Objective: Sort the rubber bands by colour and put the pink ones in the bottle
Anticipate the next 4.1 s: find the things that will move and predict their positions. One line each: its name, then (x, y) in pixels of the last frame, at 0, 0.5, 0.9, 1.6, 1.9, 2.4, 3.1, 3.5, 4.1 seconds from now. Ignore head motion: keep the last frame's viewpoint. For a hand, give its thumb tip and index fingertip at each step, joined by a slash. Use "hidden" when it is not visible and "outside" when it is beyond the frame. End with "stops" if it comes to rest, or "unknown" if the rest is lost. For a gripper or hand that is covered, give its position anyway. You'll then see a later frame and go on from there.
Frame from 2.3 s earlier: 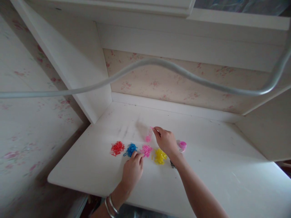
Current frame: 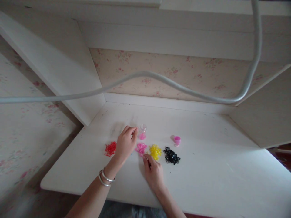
pink rubber band: (144, 156) (151, 134) (145, 127) hidden hidden hidden hidden hidden hidden
left hand: (137, 131)/(139, 131) (138, 155)/(138, 154) (137, 156)/(138, 156) (137, 156)/(139, 153) (137, 154)/(139, 153) (137, 154)/(139, 153) (138, 144)/(140, 147) (138, 145)/(139, 149) (136, 149)/(138, 150)
right hand: (146, 158)/(143, 157) (152, 135)/(151, 136) (148, 127)/(147, 128) (147, 135)/(145, 136) (147, 152)/(145, 152) (144, 154)/(141, 152) (155, 165)/(153, 163) (152, 167)/(150, 167) (151, 168)/(148, 168)

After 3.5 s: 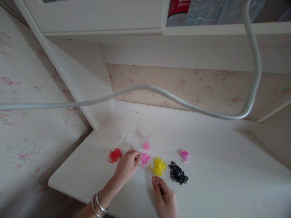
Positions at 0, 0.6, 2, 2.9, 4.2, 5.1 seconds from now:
pink rubber band: (153, 179) (152, 179) (147, 132) hidden hidden hidden
pink rubber band: hidden hidden (134, 168) (134, 164) (148, 136) hidden
left hand: (140, 154)/(141, 159) (139, 158)/(141, 160) (133, 168)/(135, 174) (132, 163)/(133, 162) (147, 135)/(148, 134) (137, 164)/(140, 165)
right hand: (154, 181)/(152, 181) (153, 182)/(150, 183) (148, 134)/(148, 131) (144, 171)/(141, 169) (148, 167)/(145, 168) (148, 167)/(145, 168)

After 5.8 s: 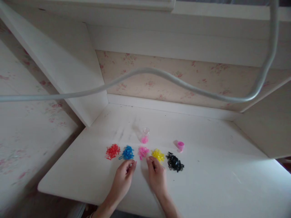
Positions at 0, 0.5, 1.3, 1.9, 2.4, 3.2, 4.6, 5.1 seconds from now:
pink rubber band: (147, 158) (150, 130) hidden hidden hidden hidden hidden hidden
pink rubber band: (135, 162) (135, 163) (134, 164) (135, 163) (145, 130) hidden hidden hidden
pink rubber band: hidden hidden hidden hidden (143, 162) (142, 163) (148, 129) hidden
left hand: (135, 163)/(137, 164) (134, 165)/(136, 169) (134, 165)/(136, 168) (134, 163)/(135, 168) (146, 130)/(145, 131) (146, 130)/(141, 133) (135, 160)/(136, 159) (135, 162)/(138, 157)
right hand: (149, 158)/(146, 160) (153, 128)/(152, 130) (146, 146)/(146, 147) (143, 160)/(141, 160) (146, 163)/(142, 163) (146, 165)/(142, 165) (149, 129)/(149, 130) (147, 132)/(147, 132)

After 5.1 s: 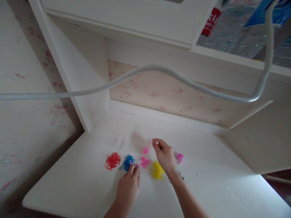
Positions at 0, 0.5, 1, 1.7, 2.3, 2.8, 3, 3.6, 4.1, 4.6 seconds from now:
pink rubber band: (132, 163) (132, 163) (133, 164) (136, 165) (138, 165) (146, 168) (150, 163) (155, 139) (154, 139) hidden
left hand: (137, 173)/(140, 168) (136, 179)/(139, 176) (133, 165)/(131, 167) (131, 163)/(133, 159) (132, 162)/(133, 163) (132, 161)/(131, 164) (131, 162)/(131, 163) (133, 172)/(134, 172) (134, 172)/(135, 171) (147, 170)/(147, 171)
right hand: (154, 142)/(152, 142) (144, 171)/(141, 169) (142, 171)/(140, 172) (140, 167)/(138, 170) (142, 167)/(139, 171) (149, 170)/(145, 172) (152, 165)/(148, 166) (158, 140)/(155, 140) (158, 141)/(154, 140) (154, 173)/(150, 165)

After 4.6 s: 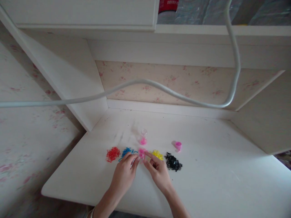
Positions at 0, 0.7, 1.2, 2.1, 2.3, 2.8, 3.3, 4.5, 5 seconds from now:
pink rubber band: (139, 157) (149, 152) (144, 130) (144, 132) hidden hidden hidden hidden hidden
left hand: (138, 158)/(140, 159) (146, 152)/(147, 153) (143, 129)/(143, 131) (142, 132)/(144, 134) (142, 133)/(144, 134) (141, 148)/(143, 146) (137, 162)/(140, 162) (132, 162)/(135, 159) (134, 163)/(136, 163)
right hand: (145, 160)/(143, 155) (159, 165)/(156, 165) (162, 174)/(159, 175) (161, 173)/(159, 174) (160, 173)/(158, 173) (159, 169)/(157, 170) (148, 130)/(146, 132) (147, 144)/(145, 143) (142, 167)/(141, 163)

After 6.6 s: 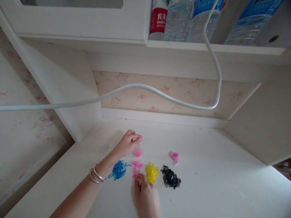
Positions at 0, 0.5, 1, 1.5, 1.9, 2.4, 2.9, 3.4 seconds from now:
pink rubber band: hidden hidden hidden (139, 175) (143, 150) (138, 140) hidden hidden
left hand: (141, 138)/(142, 137) (134, 141)/(138, 139) (128, 185)/(134, 181) (130, 186)/(135, 176) (130, 187)/(133, 187) (129, 185)/(133, 184) (129, 184)/(133, 182) (129, 183)/(133, 178)
right hand: (139, 179)/(137, 176) (139, 179)/(138, 175) (138, 181)/(137, 181) (142, 179)/(139, 180) (147, 152)/(144, 154) (141, 139)/(141, 140) (140, 177)/(139, 178) (141, 182)/(139, 183)

